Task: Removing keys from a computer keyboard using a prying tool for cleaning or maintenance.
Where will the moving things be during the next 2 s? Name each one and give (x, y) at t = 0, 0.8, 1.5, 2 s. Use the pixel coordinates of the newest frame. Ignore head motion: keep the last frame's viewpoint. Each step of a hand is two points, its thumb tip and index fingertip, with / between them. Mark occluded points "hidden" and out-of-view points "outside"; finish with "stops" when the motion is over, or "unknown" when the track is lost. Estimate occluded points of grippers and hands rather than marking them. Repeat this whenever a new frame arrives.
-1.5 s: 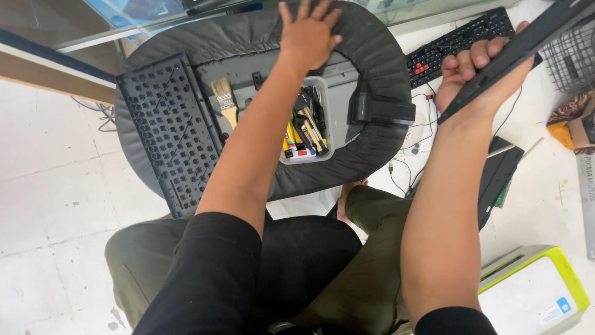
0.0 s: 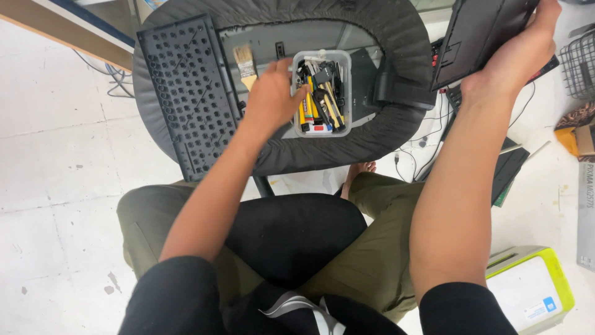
flat black plastic panel: (483, 33) (441, 39) (405, 28) (418, 26)
clear plastic tub of tools: (322, 94) (327, 65) (329, 70) (329, 70)
left hand: (308, 85)/(289, 64) (294, 82)/(293, 57) (137, 82)/(138, 75) (149, 93)/(142, 84)
right hand: outside/(525, 23) outside/(511, 5) outside (447, 7)/(498, 0)

